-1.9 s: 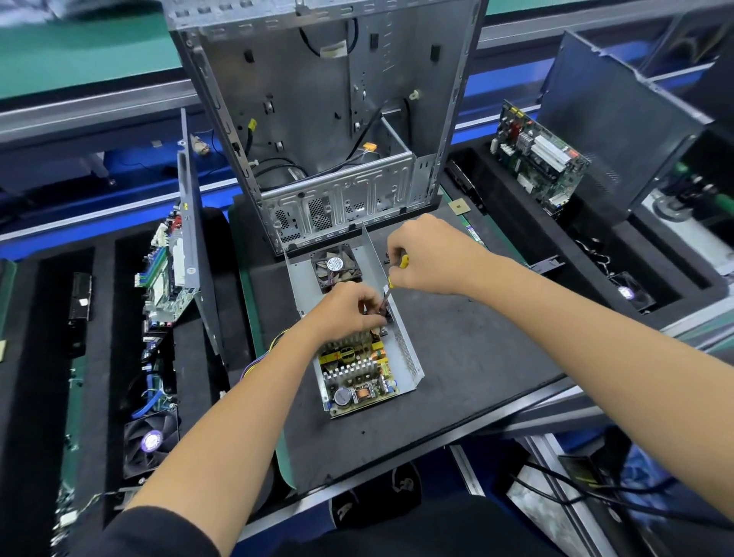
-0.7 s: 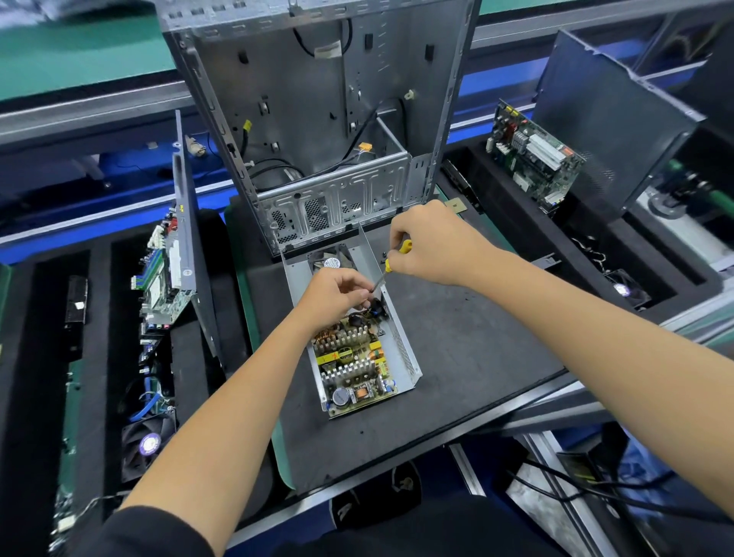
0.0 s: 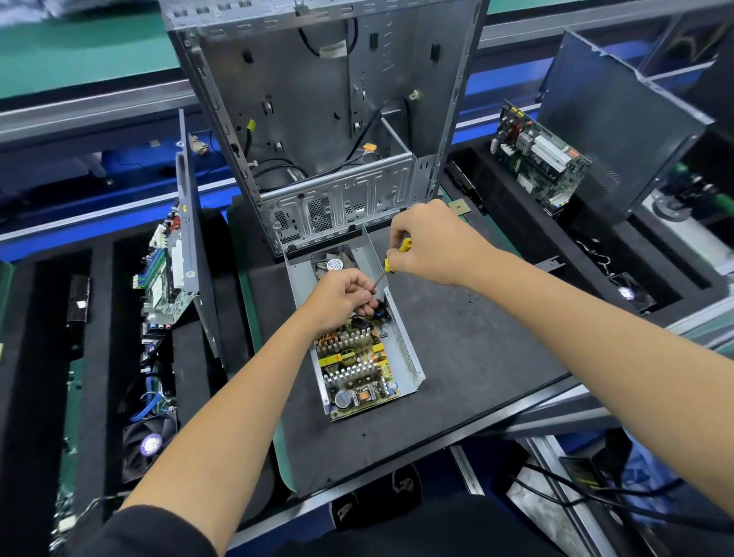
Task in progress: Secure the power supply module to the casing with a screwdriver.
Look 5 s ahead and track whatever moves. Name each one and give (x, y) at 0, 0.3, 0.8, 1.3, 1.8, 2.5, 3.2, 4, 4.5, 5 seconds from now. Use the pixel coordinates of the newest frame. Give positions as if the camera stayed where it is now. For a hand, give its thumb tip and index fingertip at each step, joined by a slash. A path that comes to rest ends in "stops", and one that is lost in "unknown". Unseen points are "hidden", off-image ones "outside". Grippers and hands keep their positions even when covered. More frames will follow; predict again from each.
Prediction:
yellow and black screwdriver: (390, 263) (393, 267) (394, 269) (395, 289) (389, 294) (390, 290) (392, 295) (390, 297) hidden hidden
left hand: (363, 293)/(371, 294) (371, 299)/(374, 297) (375, 302)/(380, 295) (386, 322)/(378, 301) (376, 325)/(377, 305) (377, 314)/(379, 293) (378, 326)/(377, 299) (376, 323)/(379, 302) stops
right hand: (390, 250)/(396, 252) (389, 251)/(399, 255) (392, 253)/(400, 257) (394, 273)/(404, 274) (384, 289)/(391, 287) (393, 285)/(395, 283) (390, 289)/(396, 286) (389, 288)/(390, 289) (381, 294)/(383, 293) (379, 297)/(383, 297)

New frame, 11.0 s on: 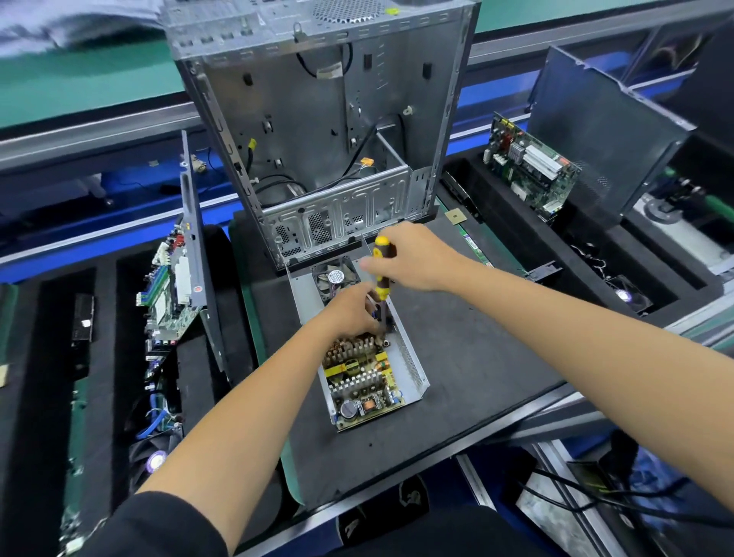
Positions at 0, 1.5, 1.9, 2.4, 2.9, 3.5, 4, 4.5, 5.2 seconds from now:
yellow and black screwdriver: (382, 287) (407, 249) (403, 260) (438, 298) (436, 306) (439, 310) (437, 311) (442, 315) (445, 321)
left hand: (384, 329)/(379, 301) (386, 327)/(385, 299) (385, 322)/(386, 299) (392, 341)/(384, 302) (393, 333)/(381, 304) (390, 331)/(382, 303) (393, 334)/(385, 314) (395, 341)/(390, 310) (398, 339)/(405, 293)
right hand: (363, 260)/(396, 262) (410, 259)/(414, 258) (404, 272)/(411, 269) (407, 316)/(412, 316) (403, 321)/(404, 327) (401, 322)/(403, 327) (404, 323)/(405, 324) (405, 327)/(411, 324) (406, 324)/(412, 320)

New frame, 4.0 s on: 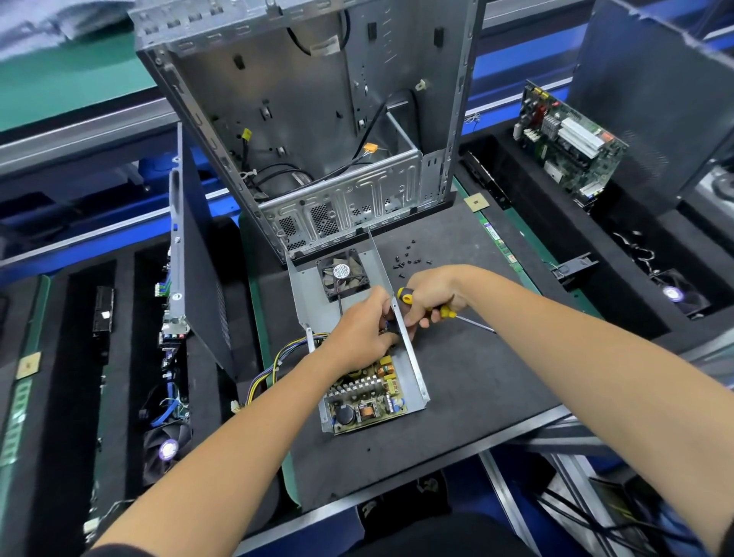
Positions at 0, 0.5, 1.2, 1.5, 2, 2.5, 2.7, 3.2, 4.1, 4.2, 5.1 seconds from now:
yellow and black screwdriver: (444, 311) (448, 316) (451, 324) (452, 327) (453, 330) (448, 330) (450, 330) (455, 332) (448, 325) (449, 325) (414, 309)
power supply module with perforated metal housing: (365, 374) (366, 374) (365, 377) (366, 378) (366, 380) (366, 379) (366, 379) (366, 379) (366, 381) (368, 381) (332, 366)
left hand: (395, 335)/(385, 316) (397, 343)/(390, 312) (400, 340)/(408, 292) (405, 335)/(417, 289) (394, 339)/(416, 293) (386, 336)/(391, 302) (393, 337)/(388, 302) (392, 336)/(380, 329) (406, 320)/(397, 306) (432, 330)/(398, 311) (335, 345)/(355, 303)
right hand: (408, 324)/(408, 325) (409, 328)/(415, 326) (409, 325)/(415, 322) (411, 325)/(416, 326) (410, 325)/(415, 327) (408, 326)/(409, 321) (407, 326)/(408, 324) (412, 332)/(422, 321) (409, 329)/(386, 308) (410, 328)/(387, 315) (345, 312)/(371, 299)

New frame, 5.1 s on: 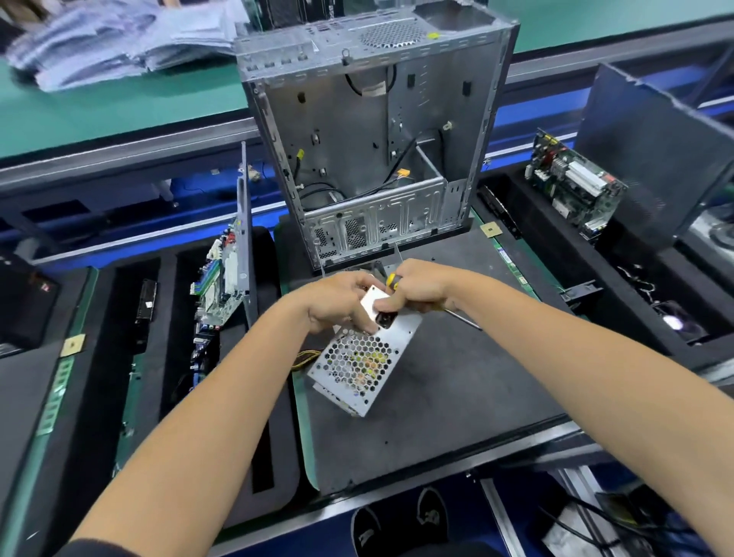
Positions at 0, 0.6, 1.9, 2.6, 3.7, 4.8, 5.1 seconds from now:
yellow and black screwdriver: (439, 307) (427, 303) (433, 260) (421, 264) (424, 254) (414, 276) (413, 278)
power supply module with perforated metal housing: (364, 353) (358, 344) (362, 342) (363, 341) (361, 341) (349, 342) (349, 342)
left hand: (368, 334)/(387, 299) (379, 319)/(381, 306) (374, 286)/(385, 287) (375, 278)/(388, 285) (371, 281)/(384, 287) (374, 274)/(365, 272) (370, 273)/(364, 276)
right hand: (378, 307)/(402, 295) (377, 294)/(382, 293) (436, 269)/(441, 270) (425, 273)/(432, 274) (428, 263)/(432, 262) (372, 270)/(372, 258) (369, 269)/(374, 258)

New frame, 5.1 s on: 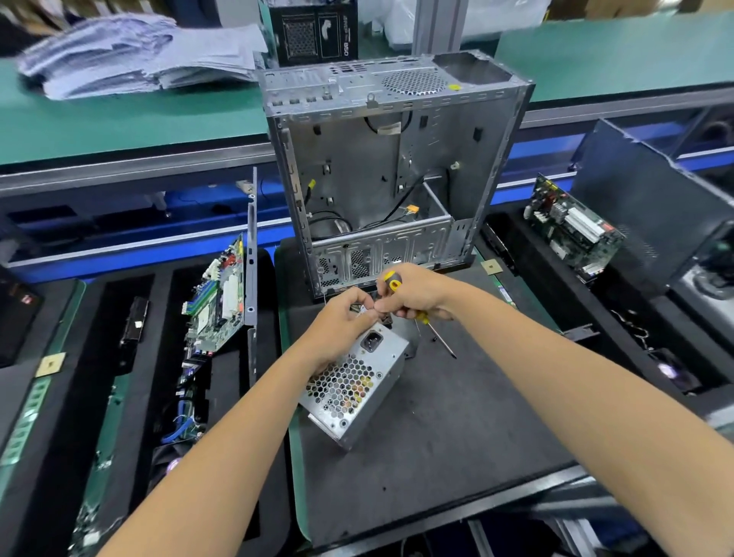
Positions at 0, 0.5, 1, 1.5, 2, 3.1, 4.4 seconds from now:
yellow and black screwdriver: (422, 317) (392, 255) (399, 263) (400, 263) (403, 262) (405, 271) (380, 297)
left hand: (378, 309)/(372, 313) (374, 307)/(371, 315) (373, 307)/(371, 315) (373, 307)/(370, 315) (374, 308)/(371, 315) (375, 306)/(376, 316) (375, 308)/(380, 326)
right hand: (377, 305)/(383, 295) (387, 211)/(411, 233) (401, 229)/(417, 241) (401, 231)/(415, 245) (405, 233)/(416, 246) (401, 239)/(416, 249) (366, 278)/(370, 279)

